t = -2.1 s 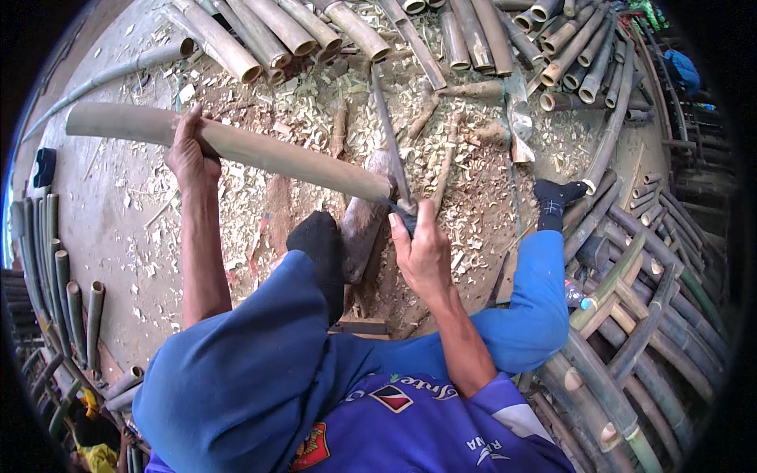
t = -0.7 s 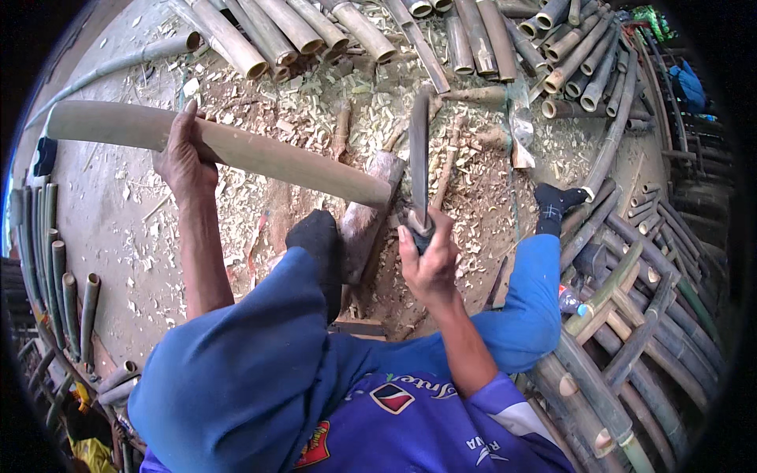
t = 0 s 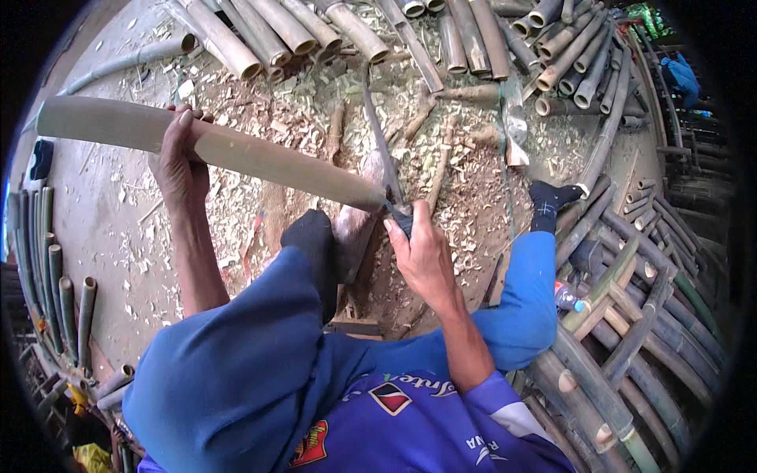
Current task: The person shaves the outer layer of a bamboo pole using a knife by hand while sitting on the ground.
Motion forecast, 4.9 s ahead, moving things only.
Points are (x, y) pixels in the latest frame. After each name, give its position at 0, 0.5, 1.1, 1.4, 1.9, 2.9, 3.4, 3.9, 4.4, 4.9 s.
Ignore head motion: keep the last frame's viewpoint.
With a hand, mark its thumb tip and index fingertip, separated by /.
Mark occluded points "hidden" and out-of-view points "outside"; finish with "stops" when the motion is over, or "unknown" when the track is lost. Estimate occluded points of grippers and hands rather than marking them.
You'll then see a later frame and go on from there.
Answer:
long knife with dark handle: (386, 160) (411, 157) (390, 185) (425, 184) (388, 193) (394, 187) (382, 177) (385, 169) (393, 166) (403, 165)
smooth tan bamboo pole: (215, 143) (213, 151) (214, 145) (218, 148) (214, 159) (218, 152) (206, 162) (200, 161) (198, 175) (192, 177)
left hand: (188, 114)/(181, 105) (174, 117)/(169, 121) (179, 113)/(174, 110) (177, 119)/(174, 112) (168, 137)/(168, 119) (169, 133)/(168, 124) (173, 125)/(167, 127) (182, 133)/(162, 125) (157, 141)/(150, 139) (162, 143)/(150, 137)

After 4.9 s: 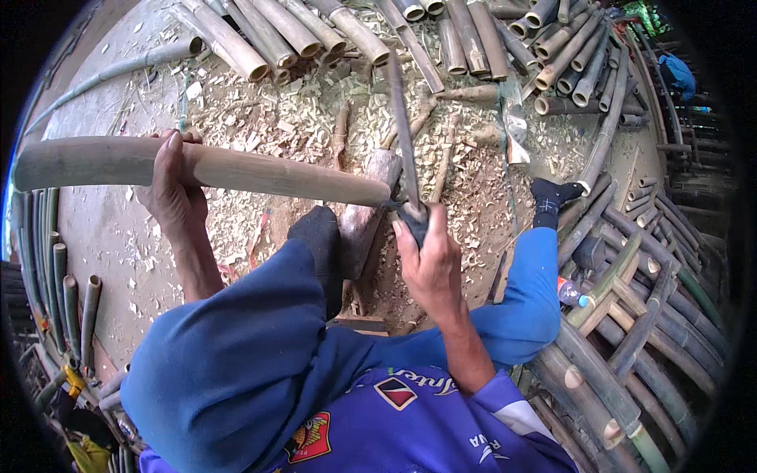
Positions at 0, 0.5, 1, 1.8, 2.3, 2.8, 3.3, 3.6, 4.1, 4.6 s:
long knife with dark handle: (408, 160) (420, 179) (396, 205) (420, 203) (415, 216) (418, 212) (416, 207) (412, 213) (416, 204) (423, 199)
smooth tan bamboo pole: (206, 166) (214, 169) (207, 165) (194, 108) (200, 38) (200, 31) stops
grey-brown bamboo pole with node and pale end: (343, 22) (343, 22) (343, 22) (343, 22) (343, 22) (343, 22) (343, 22) outside outside hidden
left hand: (177, 134)/(164, 130) (178, 161)/(164, 127) (194, 159)/(172, 117) (247, 129)/(230, 134) (233, 55)/(197, 52) (261, 64)/(224, 59) (284, 55)/(253, 50) (408, 64)/(372, 47) (413, 35)/(405, 29) (270, 22)/(271, 27)
right hand: (402, 225)/(421, 215) (402, 227)/(420, 220) (399, 231)/(413, 226) (407, 235)/(422, 232) (408, 240)/(424, 234) (408, 238)/(422, 236) (406, 239)/(422, 237) (403, 238)/(420, 237) (403, 238)/(421, 232) (406, 227)/(421, 222)

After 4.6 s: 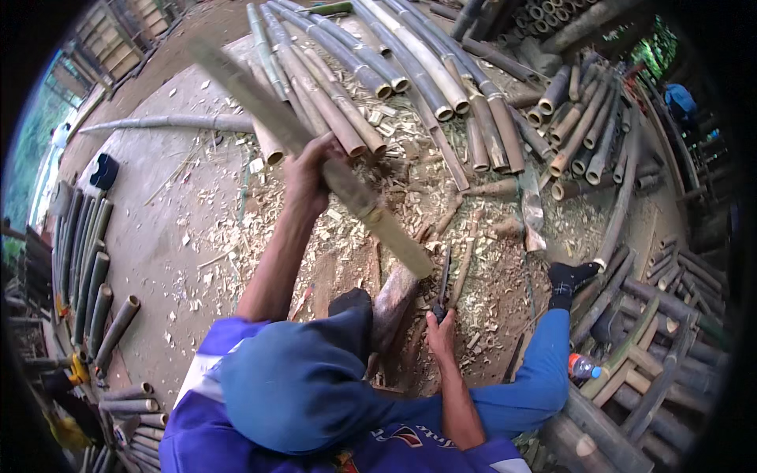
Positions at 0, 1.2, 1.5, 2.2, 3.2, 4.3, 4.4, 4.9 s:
long knife with dark handle: (444, 287) (412, 271) (418, 287) (416, 253) (419, 277) (428, 281) (420, 292) (421, 295)
grey-brown bamboo pole with node and pale end: (317, 160) (284, 235) (285, 229) (283, 228) (294, 209) (286, 212) (286, 212) (289, 220)
left hand: (316, 134)/(317, 135) (260, 199)/(254, 201) (265, 195)/(258, 197) (257, 189)/(252, 193) (271, 180)/(268, 178) (264, 192)/(263, 183) (268, 192)/(266, 183) (274, 188)/(260, 192)

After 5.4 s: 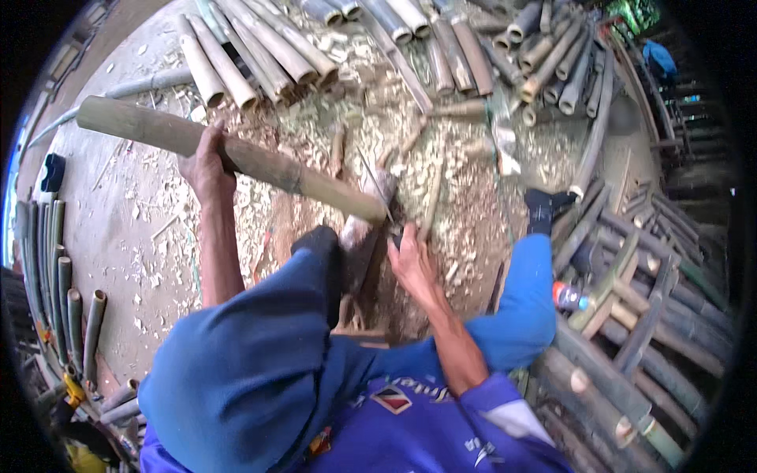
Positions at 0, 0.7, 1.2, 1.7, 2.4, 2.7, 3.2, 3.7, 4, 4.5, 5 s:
long knife with dark handle: (381, 195) (406, 193) (417, 184) (390, 222) (389, 177) (380, 193) (377, 181) (401, 178) (383, 206) (390, 206) (417, 211)
grey-brown bamboo pole with node and pale end: (237, 155) (232, 153) (230, 161) (234, 167) (221, 164) (226, 162) (211, 170) (217, 180) (215, 183) (219, 178) (264, 194)
left hand: (216, 120)/(204, 124) (211, 128)/(206, 123) (205, 131)/(193, 135) (206, 141)/(204, 144) (195, 148)/(191, 130) (191, 141)/(186, 136) (195, 143)/(179, 142) (193, 171)/(182, 146) (196, 177)/(184, 149) (192, 171)/(188, 153) (262, 201)/(260, 174)
right hand: (390, 240)/(407, 234) (387, 240)/(402, 231) (397, 237)/(412, 229) (393, 245)/(407, 239) (392, 239)/(409, 227) (390, 238)/(406, 232) (389, 236)/(403, 231) (398, 237)/(413, 226) (392, 247)/(407, 242) (392, 249)/(404, 241) (406, 246)/(412, 244)

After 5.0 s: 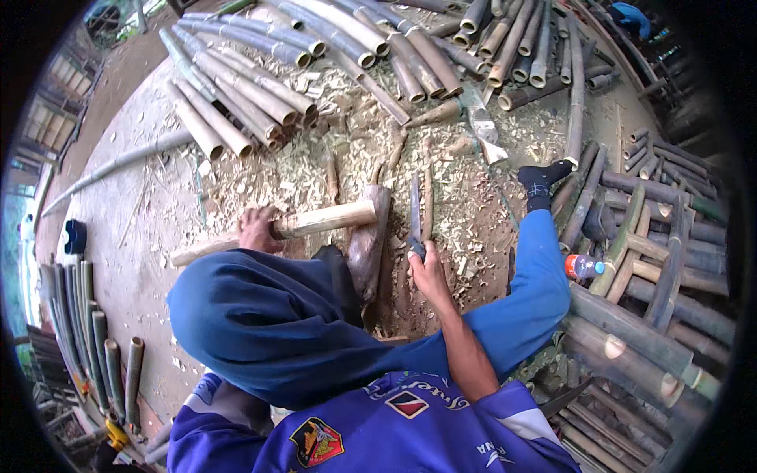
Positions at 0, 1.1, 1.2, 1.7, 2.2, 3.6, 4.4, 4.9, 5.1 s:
long knife with dark handle: (415, 216) (384, 215) (379, 205) (373, 184) (392, 214) (397, 232) (405, 232) (370, 191) (387, 219)
grey-brown bamboo pole with node and pale end: (274, 229) (247, 202) (250, 206) (246, 202) (244, 187) (238, 199) (238, 214) (234, 209) (238, 204)
left hand: (273, 235)/(267, 212) (207, 177)/(200, 182) (210, 180)/(204, 185) (208, 179)/(202, 184) (208, 163)/(201, 168) (205, 182)/(200, 176) (194, 189)/(197, 195) (196, 185)/(193, 192) (199, 180)/(196, 187)
right hand: (411, 251)/(418, 249) (395, 256)/(408, 248) (390, 246)/(404, 237) (380, 236)/(397, 224) (388, 240)/(400, 229) (402, 256)/(412, 251) (412, 263)/(409, 257) (387, 243)/(400, 217) (390, 239)/(402, 223)

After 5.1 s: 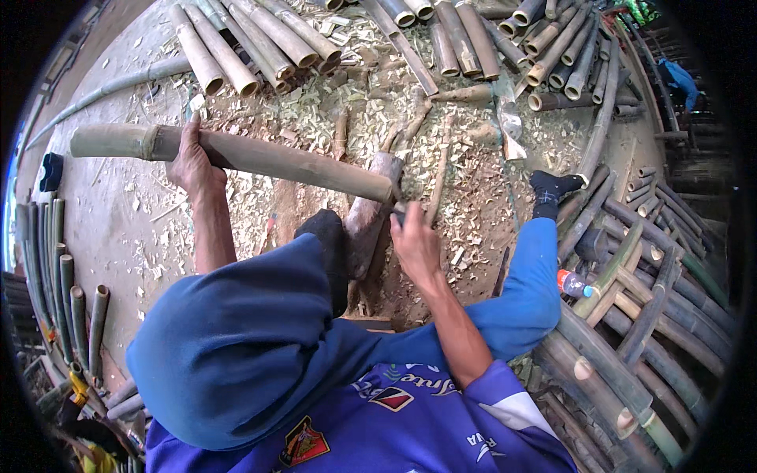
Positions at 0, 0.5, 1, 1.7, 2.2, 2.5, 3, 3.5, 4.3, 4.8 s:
long knife with dark handle: (397, 199) (398, 197) (395, 159) (399, 185) (391, 175) (405, 192) (402, 191) (404, 187) (392, 185) (405, 192)
grey-brown bamboo pole with node and pale end: (233, 151) (230, 147) (246, 152) (237, 134) (235, 148) (243, 137) (248, 110) (261, 110) (265, 109) (268, 96)
left hand: (193, 119)/(187, 126) (202, 114)/(195, 118) (238, 125)/(234, 128) (253, 113)/(246, 115) (229, 118)/(221, 120) (236, 111)/(223, 115) (259, 94)/(251, 93) (262, 83)/(248, 86) (263, 86)/(253, 84) (272, 76)/(260, 75)
right hand: (397, 221)/(413, 207) (400, 225)/(414, 221) (399, 218)/(417, 208) (404, 219)/(419, 217) (399, 222)/(416, 218) (400, 219)/(417, 210) (401, 215)/(419, 208) (406, 218)/(420, 212) (395, 231)/(411, 224) (404, 230)/(417, 223)

